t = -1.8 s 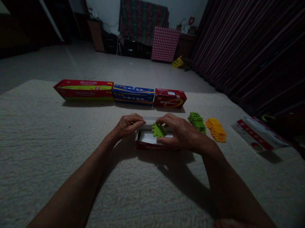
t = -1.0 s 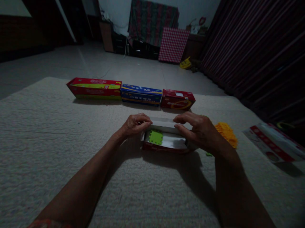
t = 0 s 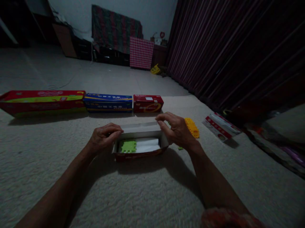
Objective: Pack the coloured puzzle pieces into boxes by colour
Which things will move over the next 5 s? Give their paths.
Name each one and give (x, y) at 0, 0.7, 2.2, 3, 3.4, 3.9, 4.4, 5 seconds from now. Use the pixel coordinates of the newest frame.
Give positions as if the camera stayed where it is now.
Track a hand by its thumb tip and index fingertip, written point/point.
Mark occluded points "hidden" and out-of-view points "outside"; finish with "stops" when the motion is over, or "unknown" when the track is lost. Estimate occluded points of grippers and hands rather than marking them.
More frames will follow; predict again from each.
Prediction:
green open-frame puzzle piece: hidden (178, 128) (145, 146) (146, 146) stops
right hand: (159, 122)/(156, 122) (175, 130)/(181, 126) (147, 140)/(151, 136) (154, 148)/(149, 147) (152, 149)/(148, 148) (154, 146)/(154, 146) (154, 149)/(141, 143) (149, 153)/(147, 145)

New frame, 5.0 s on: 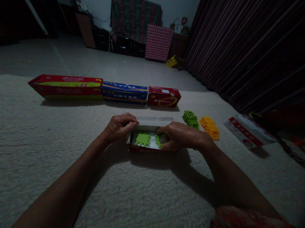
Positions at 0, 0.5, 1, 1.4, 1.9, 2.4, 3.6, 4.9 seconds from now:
green square-frame puzzle piece: hidden hidden hidden hidden hidden hidden (200, 129) (173, 131)
right hand: (163, 148)/(161, 140) (164, 149)/(159, 137) (164, 148)/(157, 142) (165, 146)/(157, 143) (163, 145)/(157, 144) (168, 135)/(166, 135) (193, 127)/(200, 120) (173, 137)/(173, 126)

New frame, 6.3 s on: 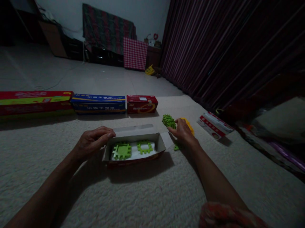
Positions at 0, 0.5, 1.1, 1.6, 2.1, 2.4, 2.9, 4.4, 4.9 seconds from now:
green lattice puzzle piece: (173, 126) (174, 128) (164, 134) (149, 142) (145, 147) (145, 147) (145, 147) (145, 147) hidden
green lattice puzzle piece: hidden hidden hidden hidden hidden hidden (171, 123) (150, 141) (147, 146)
right hand: (169, 128)/(173, 123) (169, 131)/(175, 126) (170, 141)/(165, 135) (151, 150)/(145, 141) (155, 144)/(150, 136) (175, 120)/(173, 119) (167, 125)/(172, 118) (150, 149)/(145, 139) (156, 139)/(151, 130)

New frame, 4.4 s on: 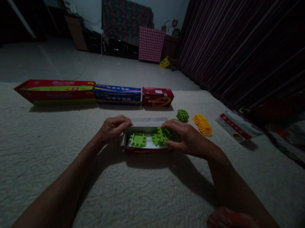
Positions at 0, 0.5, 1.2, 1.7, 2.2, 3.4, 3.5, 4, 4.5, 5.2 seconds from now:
green arch-window puzzle piece: hidden hidden (184, 113) (183, 113) (188, 132) (163, 132) (163, 132) (162, 130) (138, 137) (138, 139)
right hand: (165, 141)/(161, 131) (172, 133)/(167, 123) (181, 116)/(183, 110) (182, 112)/(186, 109) (184, 136)/(184, 130) (174, 126)/(171, 123) (169, 126)/(166, 123) (166, 125)/(164, 123) (143, 130)/(145, 130) (169, 112)/(168, 113)

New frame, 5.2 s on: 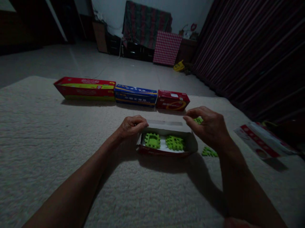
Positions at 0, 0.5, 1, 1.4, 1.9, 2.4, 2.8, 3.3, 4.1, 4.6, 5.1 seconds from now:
green four-pane window puzzle piece: hidden (197, 121) (197, 121) (193, 138) (196, 133) (160, 135) (151, 139) stops
green open-centre puzzle piece: hidden hidden hidden hidden hidden hidden hidden hidden (193, 136) (193, 134) (182, 134)
right hand: (186, 117)/(185, 118) (199, 126)/(198, 121) (197, 122)/(197, 121) (193, 141)/(195, 136) (197, 138)/(193, 129) (165, 143)/(160, 132) (163, 138)/(159, 125) unknown

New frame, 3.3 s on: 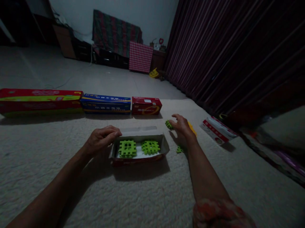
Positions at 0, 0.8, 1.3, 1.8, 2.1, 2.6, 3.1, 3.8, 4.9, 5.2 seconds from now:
green open-centre puzzle piece: hidden (169, 136) (168, 134) (153, 137) (150, 143) stops
green openwork puzzle piece: hidden hidden hidden hidden hidden (171, 125) (170, 124) (128, 142) (129, 146) (129, 146)

